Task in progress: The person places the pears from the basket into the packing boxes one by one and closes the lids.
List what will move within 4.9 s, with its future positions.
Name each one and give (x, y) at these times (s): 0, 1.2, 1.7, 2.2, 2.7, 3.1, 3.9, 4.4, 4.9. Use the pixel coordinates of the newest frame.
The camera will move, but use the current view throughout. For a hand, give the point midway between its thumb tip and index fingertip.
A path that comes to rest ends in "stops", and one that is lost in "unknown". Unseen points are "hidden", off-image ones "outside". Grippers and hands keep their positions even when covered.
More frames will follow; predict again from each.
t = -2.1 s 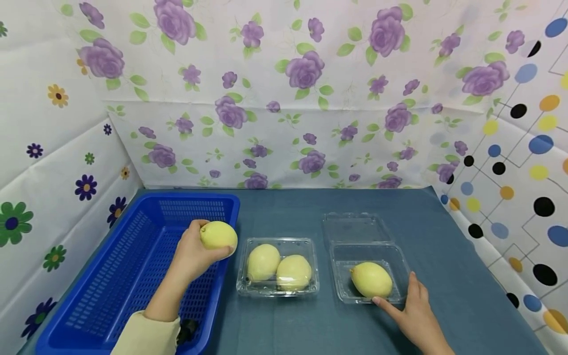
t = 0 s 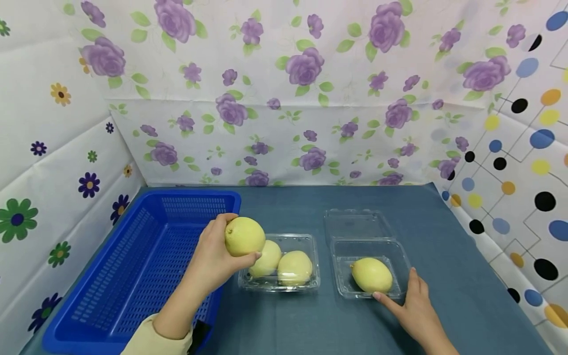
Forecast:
pale yellow pear: (244, 238) (284, 246) (302, 253) (319, 260) (332, 267) (340, 270) (349, 266) (355, 268) (357, 270)
pale yellow pear: (372, 275) (372, 275) (372, 275) (372, 275) (372, 275) (372, 275) (372, 275) (372, 275) (382, 268)
left hand: (246, 234) (283, 242) (301, 249) (319, 253) (332, 262) (340, 264) (348, 260) (354, 261) (356, 266)

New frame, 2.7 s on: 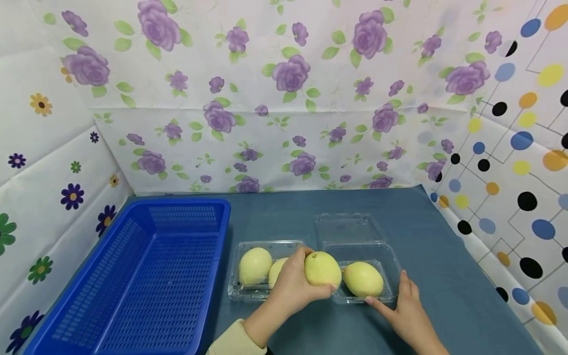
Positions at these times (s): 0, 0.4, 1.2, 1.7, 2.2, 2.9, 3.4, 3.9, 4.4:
pale yellow pear: (322, 272) (331, 275) (339, 270) (346, 272) (348, 274) (350, 276) (347, 271) stops
pale yellow pear: (363, 280) (363, 280) (363, 280) (363, 280) (373, 271) (378, 272) stops
left hand: (322, 267) (330, 269) (339, 265) (344, 265) (347, 270) (345, 269) (344, 262) (342, 260) (341, 252)

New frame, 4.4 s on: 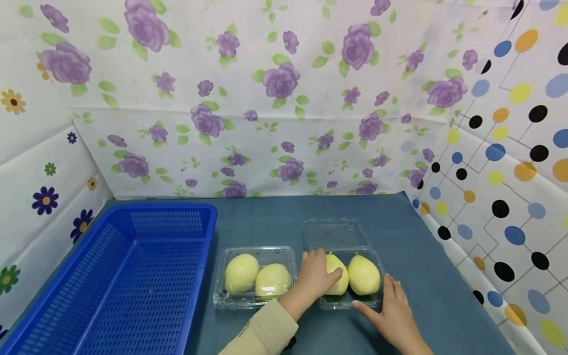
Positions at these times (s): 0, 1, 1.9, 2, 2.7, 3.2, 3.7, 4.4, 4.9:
left hand: (328, 257) (306, 232) (304, 232) (304, 231) (301, 226) stops
right hand: (365, 284) (376, 237) (373, 232) (373, 231) unknown

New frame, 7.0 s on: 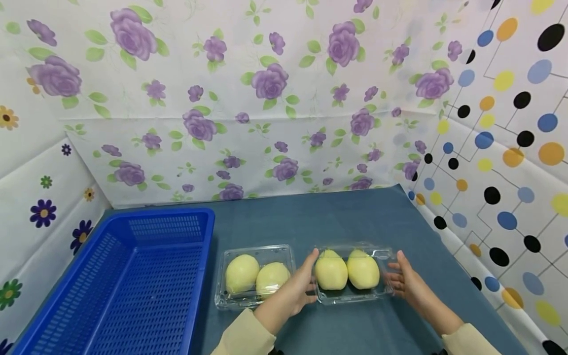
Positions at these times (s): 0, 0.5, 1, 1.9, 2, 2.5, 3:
left hand: (310, 253) (312, 268) (318, 283) (326, 296) (326, 297) (325, 297) (322, 303)
right hand: (387, 256) (388, 266) (385, 277) (378, 286) (379, 287) (382, 287) (383, 284)

